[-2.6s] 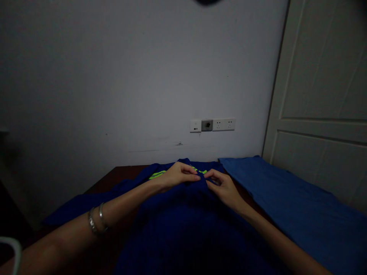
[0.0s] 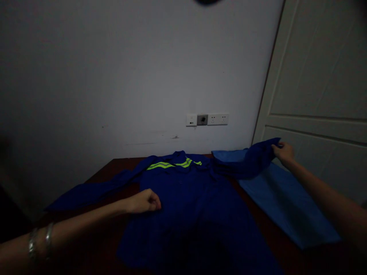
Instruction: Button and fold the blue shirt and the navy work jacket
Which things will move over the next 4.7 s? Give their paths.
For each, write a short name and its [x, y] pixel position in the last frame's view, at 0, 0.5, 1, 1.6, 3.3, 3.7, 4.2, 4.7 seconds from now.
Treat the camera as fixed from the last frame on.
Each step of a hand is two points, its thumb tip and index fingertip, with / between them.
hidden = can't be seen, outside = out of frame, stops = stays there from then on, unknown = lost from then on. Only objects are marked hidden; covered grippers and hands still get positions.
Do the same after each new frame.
navy work jacket with reflective stripes: [186, 202] [188, 204] [187, 206] [184, 216] [188, 220] [186, 218] [186, 228] [185, 214]
left hand: [154, 209]/[160, 211] [139, 230]/[140, 233] [126, 240]/[133, 235] [101, 264]/[106, 256] [112, 242]/[109, 246] [97, 266]/[112, 253] [108, 259]/[95, 264] [145, 194]/[146, 188]
right hand: [272, 144]/[277, 144] [267, 156]/[270, 156] [260, 179]/[256, 172] [262, 268]/[246, 236] [286, 247]/[278, 242] [270, 238]/[258, 216] [275, 241]/[260, 217] [266, 228]/[256, 215]

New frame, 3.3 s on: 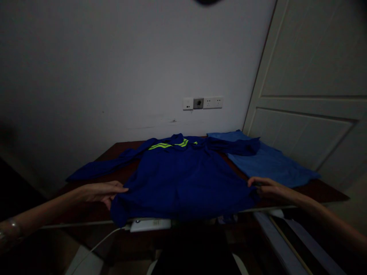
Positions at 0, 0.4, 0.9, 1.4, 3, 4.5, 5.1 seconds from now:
navy work jacket with reflective stripes: [183, 177] [182, 176] [183, 183] [182, 179] [177, 173] [178, 174] [177, 176]
left hand: [127, 191]/[124, 197] [119, 203]/[128, 198] [125, 202]/[116, 206] [149, 166]/[149, 163] unknown
right hand: [254, 188]/[250, 189] [244, 185]/[239, 175] [247, 188]/[240, 177] [244, 184]/[238, 177] [206, 132]/[206, 133] [211, 150]/[213, 156] [219, 154]/[220, 156]

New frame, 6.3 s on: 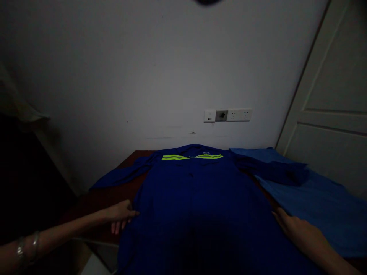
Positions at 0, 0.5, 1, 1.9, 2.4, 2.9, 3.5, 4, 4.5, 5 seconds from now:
navy work jacket with reflective stripes: [196, 203] [196, 204] [197, 203] [197, 199] [196, 196] [194, 189] [194, 186] [192, 180] stops
left hand: [139, 213]/[129, 221] [133, 216]/[128, 218] [134, 222]/[122, 240] [125, 244]/[122, 251] [150, 180]/[145, 183] [180, 162]/[177, 157] [178, 160]/[175, 157] [185, 149]/[180, 148] [182, 148]/[181, 149] [180, 144]/[181, 146]

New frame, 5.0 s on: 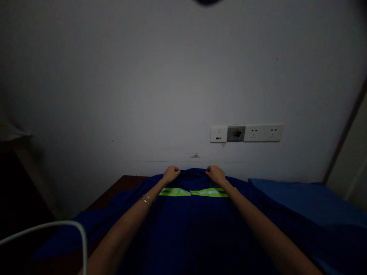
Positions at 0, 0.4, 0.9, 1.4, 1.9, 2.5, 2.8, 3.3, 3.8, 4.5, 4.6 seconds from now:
navy work jacket with reflective stripes: [194, 233] [195, 233] [196, 228] [193, 227] [194, 224] [193, 224] [193, 224] [194, 227] stops
left hand: [179, 172]/[180, 175] [179, 175]/[181, 173] [180, 169]/[182, 169] [180, 164]/[181, 164] [179, 160]/[179, 159] [177, 159]/[178, 159] [178, 161]/[179, 162] [176, 162]/[177, 161] [177, 169]/[177, 169] [181, 171]/[180, 170] [183, 171]/[182, 167]
right hand: [207, 171]/[208, 172] [207, 175]/[207, 174] [201, 176]/[199, 176] [200, 175]/[200, 173] [201, 168]/[201, 169] [204, 161]/[203, 162] [205, 160]/[205, 160] [206, 175]/[205, 173] [205, 170]/[205, 173] [207, 173]/[208, 177] [206, 173]/[207, 177]

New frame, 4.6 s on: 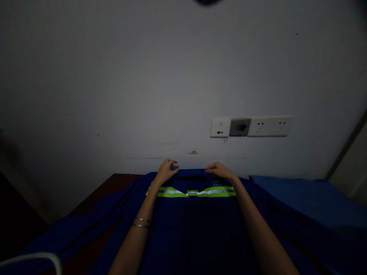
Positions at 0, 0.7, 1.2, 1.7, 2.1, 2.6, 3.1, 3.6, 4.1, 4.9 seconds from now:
left hand: [180, 170]/[179, 165] [185, 171]/[187, 171] [186, 169]/[188, 169] [174, 166]/[171, 168] [177, 174]/[172, 178] [174, 169]/[171, 172] [173, 168]/[169, 170] [178, 170]/[177, 169] [178, 163]/[177, 167] [177, 158]/[176, 161]
right hand: [205, 172]/[206, 175] [207, 171]/[207, 173] [192, 171]/[191, 165] [192, 167]/[191, 168] [194, 166]/[192, 165] [195, 165]/[193, 165] [196, 164]/[193, 164] [193, 165]/[191, 163] [180, 181]/[179, 175] [192, 172]/[193, 171]

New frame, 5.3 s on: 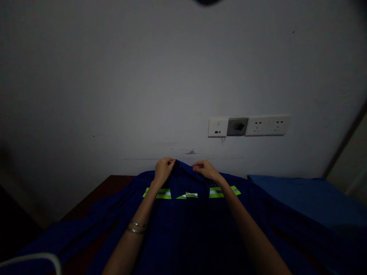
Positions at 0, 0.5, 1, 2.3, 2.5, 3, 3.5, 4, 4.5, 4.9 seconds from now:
left hand: [175, 160]/[175, 161] [198, 184]/[201, 186] [199, 186]/[203, 186] [206, 177]/[203, 178] [204, 178]/[203, 182] [207, 184]/[207, 189] [194, 172]/[187, 175] [171, 166]/[172, 160] [169, 165]/[171, 161] [174, 169]/[172, 162]
right hand: [194, 170]/[191, 168] [196, 162]/[194, 159] [202, 158]/[200, 154] [198, 159]/[194, 157] [196, 160]/[195, 157] [198, 163]/[197, 164] [201, 161]/[198, 160] [199, 169]/[196, 159] [203, 163]/[199, 160] [199, 166]/[197, 160]

